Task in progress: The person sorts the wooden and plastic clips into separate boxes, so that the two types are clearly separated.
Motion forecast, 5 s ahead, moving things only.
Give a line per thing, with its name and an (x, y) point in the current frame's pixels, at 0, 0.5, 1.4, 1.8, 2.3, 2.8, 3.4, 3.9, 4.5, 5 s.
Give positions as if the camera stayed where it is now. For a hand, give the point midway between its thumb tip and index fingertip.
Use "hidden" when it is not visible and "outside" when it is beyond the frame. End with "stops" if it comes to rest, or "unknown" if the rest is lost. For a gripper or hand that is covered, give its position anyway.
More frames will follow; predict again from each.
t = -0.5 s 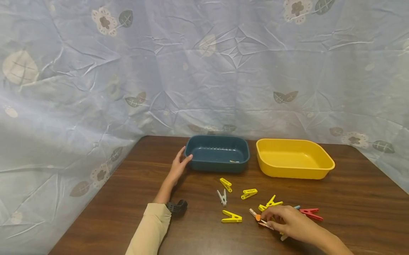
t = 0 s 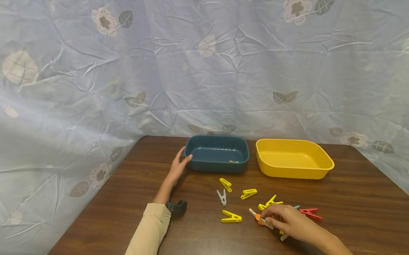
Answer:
wooden clip with orange heart: (265, 223) (264, 224) (264, 216) (260, 210) (256, 201) (250, 191) (246, 177) (245, 166) (244, 159) (242, 156)
right hand: (262, 220) (261, 223) (263, 216) (261, 210) (256, 202) (252, 192) (247, 178) (246, 167) (245, 160) (242, 157)

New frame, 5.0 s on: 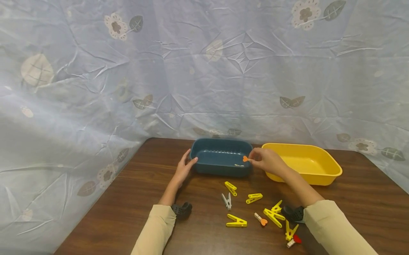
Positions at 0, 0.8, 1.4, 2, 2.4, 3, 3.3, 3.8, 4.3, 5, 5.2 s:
wooden clip with orange heart: (248, 159) (241, 159) (241, 160) (240, 160) (240, 160) (238, 165) stops
right hand: (248, 161) (242, 160) (241, 161) (241, 161) (240, 161) (241, 161) (242, 161) (248, 171) (255, 198) (259, 217) (259, 219)

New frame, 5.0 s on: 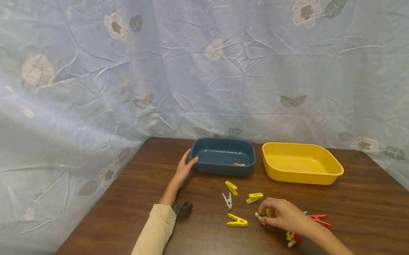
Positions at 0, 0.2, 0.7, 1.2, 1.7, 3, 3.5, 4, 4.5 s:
wooden clip with orange heart: (260, 218) (260, 218) (261, 219) (260, 217) (260, 218) (257, 210) (254, 198) (251, 187) (249, 178)
right hand: (259, 216) (259, 218) (259, 221) (258, 219) (259, 220) (255, 210) (253, 199) (250, 188) (248, 180)

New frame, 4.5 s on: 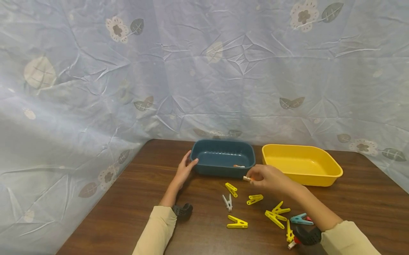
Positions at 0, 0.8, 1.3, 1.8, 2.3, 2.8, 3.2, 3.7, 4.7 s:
wooden clip with orange heart: (249, 179) (247, 167) (245, 158) (241, 151) (239, 152) (239, 153) (238, 153) (239, 153) (242, 163)
right hand: (248, 181) (246, 169) (244, 159) (240, 152) stops

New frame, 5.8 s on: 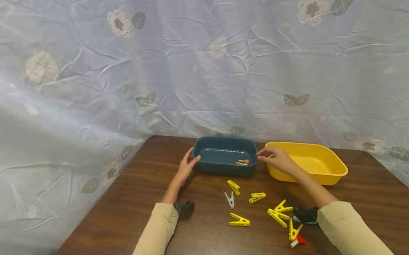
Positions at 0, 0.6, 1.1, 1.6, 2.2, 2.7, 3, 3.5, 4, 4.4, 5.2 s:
right hand: (256, 156) (287, 179) (297, 214) (301, 229) (300, 237) (301, 240) (301, 241) (301, 241) (301, 241) (301, 241) (301, 238)

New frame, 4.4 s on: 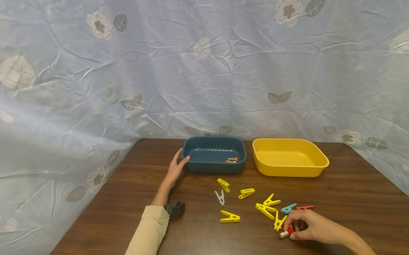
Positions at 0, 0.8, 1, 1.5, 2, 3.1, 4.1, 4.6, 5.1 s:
wooden clip with red heart: (286, 233) (286, 229) (286, 230) (282, 224) (273, 208) (259, 181) (249, 169) (245, 163) (242, 158)
right hand: (287, 231) (287, 229) (286, 229) (282, 225) (274, 208) (259, 183) (249, 171) (245, 165) (243, 160)

